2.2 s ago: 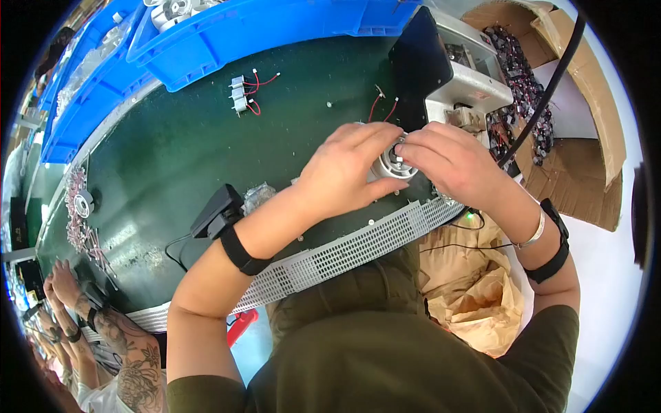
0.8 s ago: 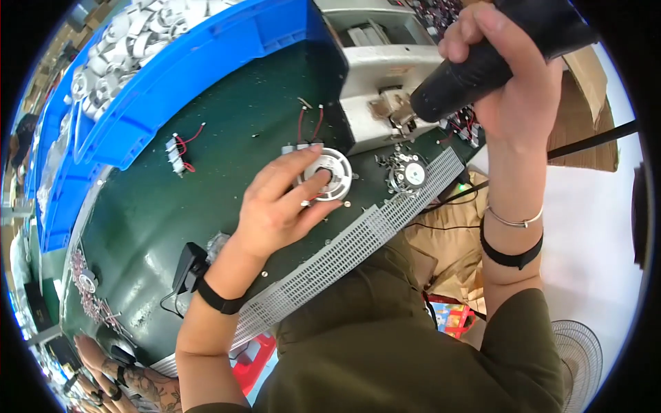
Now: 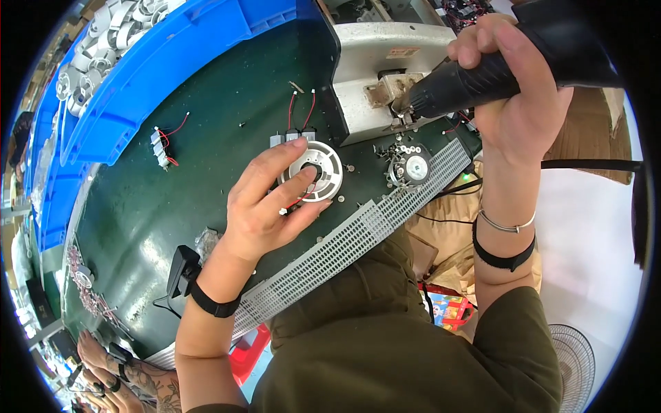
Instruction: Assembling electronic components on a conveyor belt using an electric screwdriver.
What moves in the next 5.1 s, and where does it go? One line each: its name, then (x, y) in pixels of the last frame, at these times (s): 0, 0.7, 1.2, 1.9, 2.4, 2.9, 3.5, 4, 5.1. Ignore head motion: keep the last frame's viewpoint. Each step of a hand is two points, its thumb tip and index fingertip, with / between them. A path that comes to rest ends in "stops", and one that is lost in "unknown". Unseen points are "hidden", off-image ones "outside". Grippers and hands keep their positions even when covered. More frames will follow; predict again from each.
black electric screwdriver: (501, 72) (504, 80) (510, 99) (383, 72) (362, 89) (348, 55) hidden hidden hidden
round white plastic housing: (314, 172) (313, 173) (306, 174) (302, 177) (304, 176) (292, 177) (88, 234) (65, 311) hidden
small motor with red wires: (163, 160) (163, 160) (163, 160) (163, 160) (163, 160) (163, 160) (163, 160) hidden (263, 147)
left hand: (320, 197)/(310, 171) (320, 196)/(310, 173) (321, 198)/(309, 171) (332, 191)/(320, 171) (334, 194)/(320, 173) (331, 194)/(317, 173) (111, 218)/(84, 219) (185, 159)/(172, 142) (129, 76)/(117, 80)
right hand: (517, 44)/(504, 33) (522, 52)/outside (540, 78)/(520, 22) outside outside (303, 39)/(289, 22) unknown

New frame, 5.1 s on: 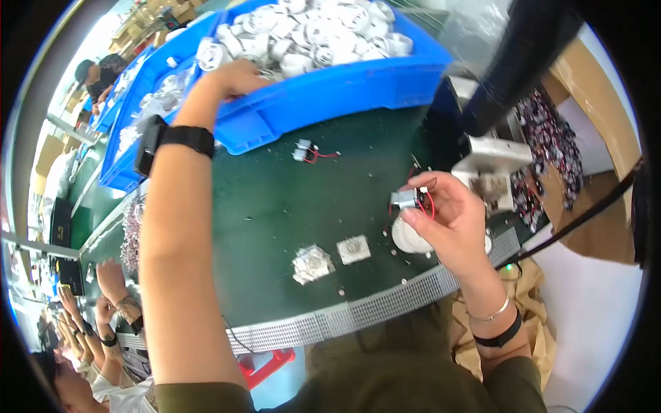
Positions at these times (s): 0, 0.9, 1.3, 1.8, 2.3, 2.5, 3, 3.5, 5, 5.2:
black electric screwdriver: (522, 57) (522, 57) (522, 57) (411, 60) (563, 179) (553, 176) (550, 182) (512, 187) (531, 197) (548, 170)
round white plastic housing: hidden (418, 226) (419, 227) (428, 230) (421, 227) (419, 227) (418, 228) (425, 226) (411, 220) (269, 176)
small motor with red wires: (406, 198) (445, 214) (427, 225) (430, 227) (420, 225) (417, 226) (417, 226) (423, 225) (409, 217) (269, 177)
left hand: (277, 87)/(256, 82) (413, 246)/(409, 212) (421, 258)/(414, 210) (416, 263)/(422, 211) (415, 250)/(423, 230) (409, 250)/(419, 229) (412, 250)/(418, 229) (420, 249)/(422, 230) (402, 233)/(396, 204) (282, 194)/(266, 168)
right hand: (406, 213)/(411, 183) (448, 228)/(447, 202) (428, 234)/(433, 217) outside (602, 182)/(594, 129) (573, 150)/(566, 112) (579, 177)/(568, 141) (565, 155)/(538, 98) (535, 171)/(517, 122) (562, 139)/(535, 89)

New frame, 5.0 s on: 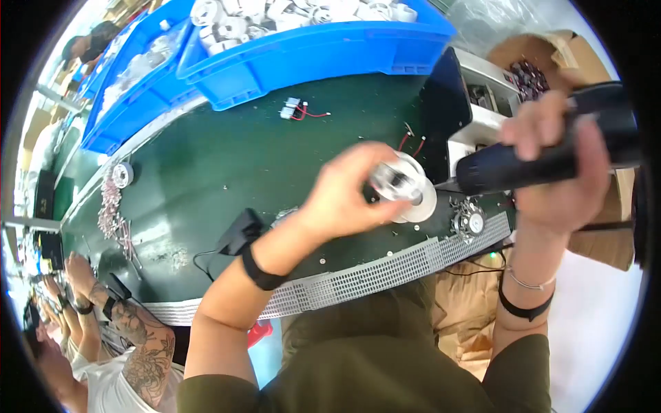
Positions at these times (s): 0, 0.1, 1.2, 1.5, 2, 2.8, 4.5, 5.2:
black electric screwdriver: (547, 150) (562, 127) outside outside outside hidden hidden (553, 164)
round white plastic housing: (398, 183) (245, 133) (140, 186) stops
round white plastic housing: hidden hidden hidden hidden (394, 160) (417, 190) stops
small motor with red wires: (396, 181) (245, 133) hidden hidden hidden hidden hidden hidden
small motor with red wires: (287, 113) (287, 113) (364, 131) (380, 160) (460, 153) (422, 187) (403, 191) (406, 190)
left hand: (387, 198)/(381, 165) (258, 153)/(242, 125) (355, 153)/(364, 118) (209, 8)/outside (358, 184)/(362, 136) (404, 226)/(410, 166) (393, 220)/(400, 192) (395, 219)/(400, 192)
right hand: (545, 130)/(524, 79) (572, 104)/(543, 53) (357, 142)/(357, 109) (373, 179)/(378, 143) (455, 169)/(458, 141) (426, 202)/(429, 179) unknown

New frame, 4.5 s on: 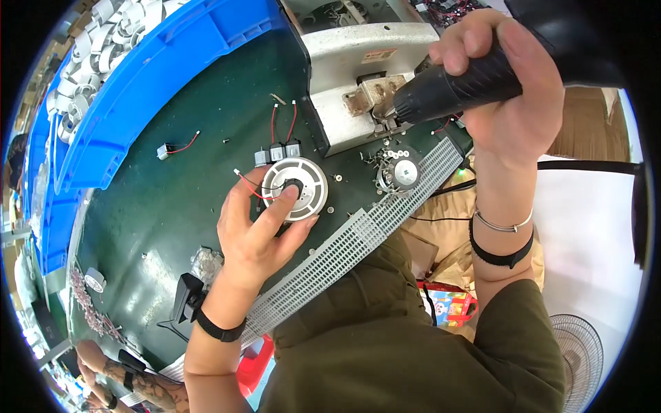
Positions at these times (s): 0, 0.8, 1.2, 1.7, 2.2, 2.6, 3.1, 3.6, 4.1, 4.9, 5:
black electric screwdriver: hidden (492, 74) (423, 107) (384, 114) (337, 130) (346, 72) outside hidden hidden hidden hidden
round white plastic housing: (294, 190) (295, 189) (300, 182) (307, 179) (309, 181) (305, 180) (105, 234) (103, 251) stops
small motor with red wires: (292, 188) (293, 187) (298, 182) (304, 180) (307, 181) (303, 181) (104, 234) (102, 251) stops
small motor with red wires: (163, 152) (163, 152) (163, 152) (163, 152) (163, 152) (163, 152) (163, 152) (178, 161) (249, 163) (336, 157) (307, 185)
left hand: (306, 215)/(292, 189) (307, 214)/(293, 189) (315, 209)/(300, 186) (319, 209)/(304, 186) (322, 212)/(305, 189) (321, 211)/(301, 187) (107, 231)/(85, 218) (195, 171)/(176, 147) (91, 104)/(80, 94) (316, 209)/(285, 161) (322, 214)/(277, 150)

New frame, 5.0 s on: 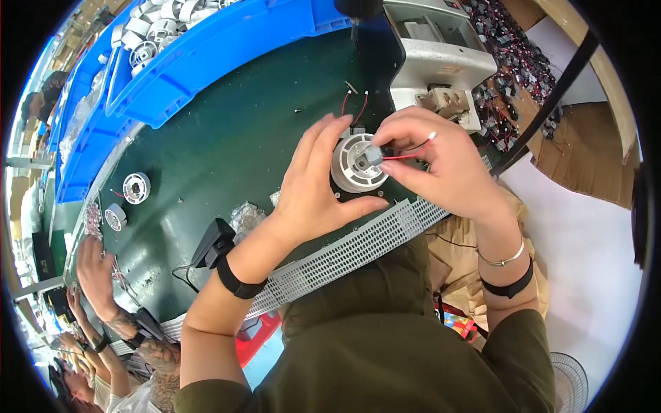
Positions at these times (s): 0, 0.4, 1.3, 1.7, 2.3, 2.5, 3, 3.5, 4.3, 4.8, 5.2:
black electric screwdriver: (357, 10) (402, 8) (540, 38) (535, 82) (526, 85) (537, 103) (456, 75) (464, 80) (470, 97) (478, 60) (456, 23)
round white plastic housing: (359, 163) (360, 161) (363, 160) (354, 165) (351, 165) (355, 163) (364, 159) (366, 159) (372, 163) (357, 157) (170, 166)
small motor with red wires: (376, 155) (364, 159) (366, 159) (359, 161) (357, 162) (360, 159) (363, 160) (364, 159) (366, 160) (350, 156) (247, 162)
left hand: (374, 192)/(352, 122) (374, 192)/(356, 127) (362, 186)/(366, 159) (350, 188)/(356, 161) (351, 189)/(355, 162) (352, 187)/(357, 162) (361, 185)/(361, 164) (363, 185)/(362, 165) (363, 189)/(364, 167) (354, 180)/(342, 146) (171, 139)/(145, 122)
right hand: (388, 162)/(382, 134) (370, 170)/(375, 149) unknown

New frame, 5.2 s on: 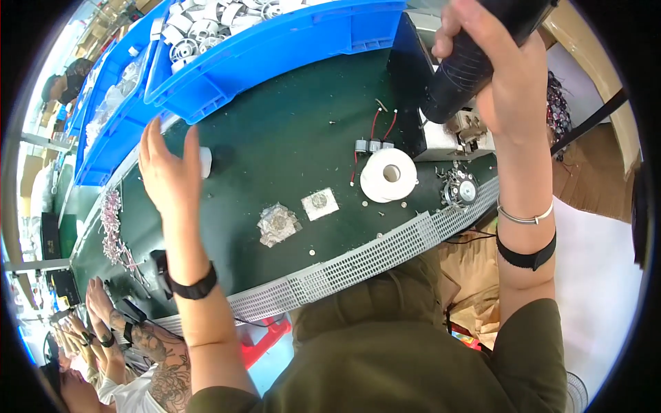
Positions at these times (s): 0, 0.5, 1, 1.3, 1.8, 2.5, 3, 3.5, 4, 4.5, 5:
black electric screwdriver: (477, 52) outside outside outside outside outside (344, 12) (538, 100) (533, 108) (543, 131) (487, 91)
small motor with red wires: (286, 166) (199, 171) stops
small motor with red wires: (387, 146) (381, 142) (374, 138) (385, 145) (417, 145) (393, 170) (394, 174) (375, 177) (372, 178) (382, 174) (390, 173)
pair of small motors with red wires: (368, 147) (338, 125) (297, 122) stops
left hand: (207, 137)/(182, 117) (336, 128)/(335, 115) (238, 21)/(228, 17) (239, 21)/(216, 13) (396, 193)/(386, 145) (397, 203)/(389, 138) (386, 201)/(394, 165) (379, 198)/(383, 172) (376, 199)/(384, 173) (382, 195)/(386, 172) (385, 198)/(390, 176)
right hand: outside (412, 116)/(418, 80) (364, 147)/(363, 120) (384, 153)/(381, 119) (425, 160)/(422, 131) (409, 169)/(396, 140) unknown

